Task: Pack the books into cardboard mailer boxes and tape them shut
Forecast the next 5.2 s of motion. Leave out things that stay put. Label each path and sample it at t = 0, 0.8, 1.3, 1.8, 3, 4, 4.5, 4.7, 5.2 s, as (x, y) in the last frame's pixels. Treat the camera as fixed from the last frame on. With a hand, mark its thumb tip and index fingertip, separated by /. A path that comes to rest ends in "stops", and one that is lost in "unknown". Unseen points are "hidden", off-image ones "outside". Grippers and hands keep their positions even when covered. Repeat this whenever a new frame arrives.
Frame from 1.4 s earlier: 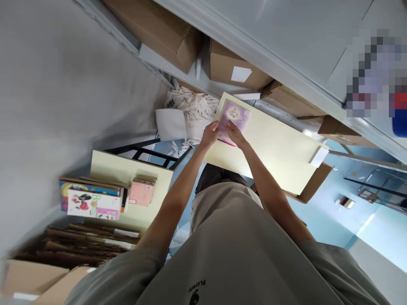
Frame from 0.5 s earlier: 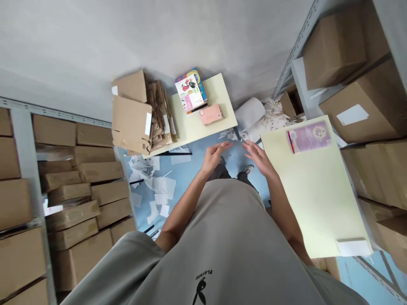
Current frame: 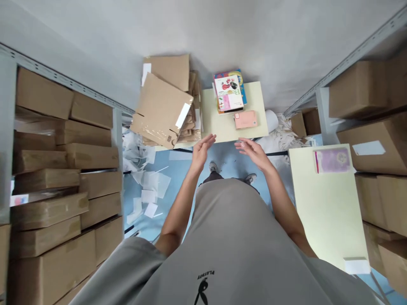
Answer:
bunch of flattened cardboard boxes: (162, 110) (166, 111) (183, 57) (173, 84) (175, 94) (200, 41) (173, 92) (179, 73) (168, 75)
left hand: (211, 140)/(213, 135) (155, 132)/(157, 142) (170, 109)/(180, 116) unknown
right hand: (240, 143)/(235, 139) (180, 117)/(191, 122) (211, 84)/(221, 76) (182, 78)/(191, 79) (189, 104)/(200, 107) (203, 85)/(219, 88) (181, 104)/(193, 110) (201, 101)/(209, 108) (184, 85)/(195, 90)

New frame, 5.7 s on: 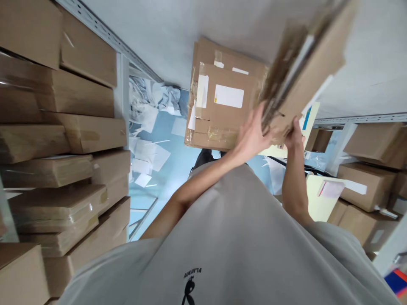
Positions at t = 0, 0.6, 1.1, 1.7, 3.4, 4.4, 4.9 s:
bunch of flattened cardboard boxes: (305, 72) (215, 75) (149, 48) (139, 38) (222, 51) stops
cardboard mailer box with white labels: (228, 100) (225, 101) (223, 102) (305, 109) (312, 165) (313, 213) (314, 215)
right hand: (295, 115)/(284, 113) (260, 112)/(257, 110) (243, 122)/(249, 121) (317, 132)/(314, 132) (322, 198)/(310, 191) (308, 227)/(306, 226) (318, 188)/(312, 189)

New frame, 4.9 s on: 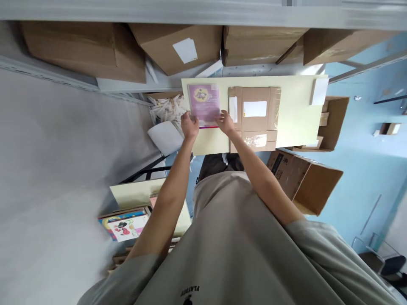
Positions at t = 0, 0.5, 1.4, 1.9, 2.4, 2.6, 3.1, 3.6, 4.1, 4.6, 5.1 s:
bundle of books with purple cover: (205, 105) (222, 99) (258, 107) (248, 103) (201, 103) stops
cardboard mailer box with white labels: (254, 117) (254, 117) (254, 117) (254, 117) (254, 117) (254, 117) (258, 117) (298, 101) (303, 118) stops
left hand: (199, 116)/(192, 111) (215, 120)/(213, 114) (242, 120)/(242, 116) (231, 118)/(232, 113) (191, 116)/(189, 113) (215, 125)/(214, 122) (233, 129)/(231, 131) (275, 115)/(267, 118) (268, 142)/(272, 142) (271, 146)/(274, 145) (264, 141)/(269, 141)
right hand: (213, 115)/(219, 111) (228, 108)/(231, 105) (258, 115)/(264, 112) (248, 110)/(253, 109) unknown

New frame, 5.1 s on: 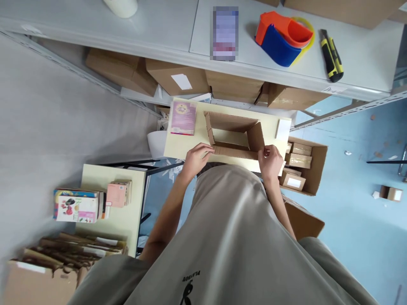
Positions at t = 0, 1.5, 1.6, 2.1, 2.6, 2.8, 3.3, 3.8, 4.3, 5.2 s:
cardboard mailer box with white labels: (234, 137) (235, 134) (235, 133) (234, 132) (235, 125) (234, 133) (233, 139) (232, 141) (218, 138) (218, 138)
orange and blue tape dispenser: (284, 38) (284, 38) (284, 38) (284, 38) (284, 38) (284, 38) (284, 38) (284, 38) (281, 38) (232, 137)
left hand: (210, 152)/(214, 154) (217, 140)/(213, 137) (219, 138)/(213, 121) (215, 130)/(214, 131) (215, 116)/(217, 119) (215, 128)/(216, 128) (216, 136)/(216, 129) (217, 134)/(217, 122) (268, 74)/(279, 55) (229, 153)/(228, 152)
right hand: (264, 149)/(263, 152) (254, 142)/(256, 144) (253, 138)/(260, 129) (255, 134)/(257, 136) (257, 119)/(252, 127) (254, 131)/(250, 137) (252, 140)/(248, 139) (252, 137)/(256, 131) (271, 55)/(286, 36) (228, 144)/(231, 143)

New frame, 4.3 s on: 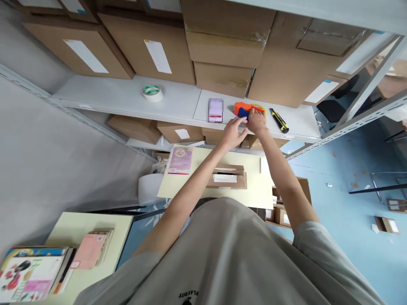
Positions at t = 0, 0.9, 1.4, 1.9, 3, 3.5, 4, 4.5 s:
cardboard mailer box with white labels: (227, 176) (227, 176) (227, 176) (216, 171) (220, 174) (218, 174) (220, 174) (225, 174)
orange and blue tape dispenser: (249, 111) (225, 170) (219, 184) (217, 177) (218, 167) (219, 169) (239, 173) (237, 176)
left hand: (244, 129)/(248, 119) (223, 184)/(221, 184) (214, 173)/(212, 174) (208, 170)/(208, 174) (208, 172)/(210, 174) (217, 181)/(217, 175) (216, 182)/(214, 174) (233, 186)/(221, 170)
right hand: (245, 119)/(252, 109) (221, 176)/(224, 177) (218, 192)/(227, 188) (215, 180)/(231, 183) (215, 170)/(230, 171) (216, 172)/(232, 173) (232, 177)/(245, 174) (230, 178)/(236, 174)

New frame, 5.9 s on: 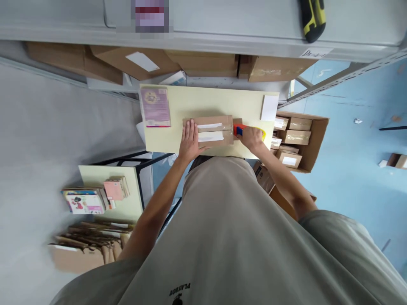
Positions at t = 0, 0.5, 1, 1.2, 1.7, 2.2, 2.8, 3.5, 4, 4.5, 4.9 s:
cardboard mailer box with white labels: (212, 131) (206, 130) (173, 140) (173, 140) (173, 140) (208, 131) (208, 131) (200, 115) (195, 115) (192, 114) (189, 113)
orange and blue tape dispenser: hidden (249, 132) (236, 116) (232, 109) outside outside stops
left hand: (214, 145)/(199, 123) (211, 135)/(213, 137) (223, 132)/(232, 133) (221, 126)/(231, 128) (222, 75)/(238, 29) (191, 122)/(187, 110) (197, 134)/(194, 138) (184, 139)/(187, 132) (177, 118)/(176, 109) (170, 120)/(165, 115) (177, 115)/(180, 115)

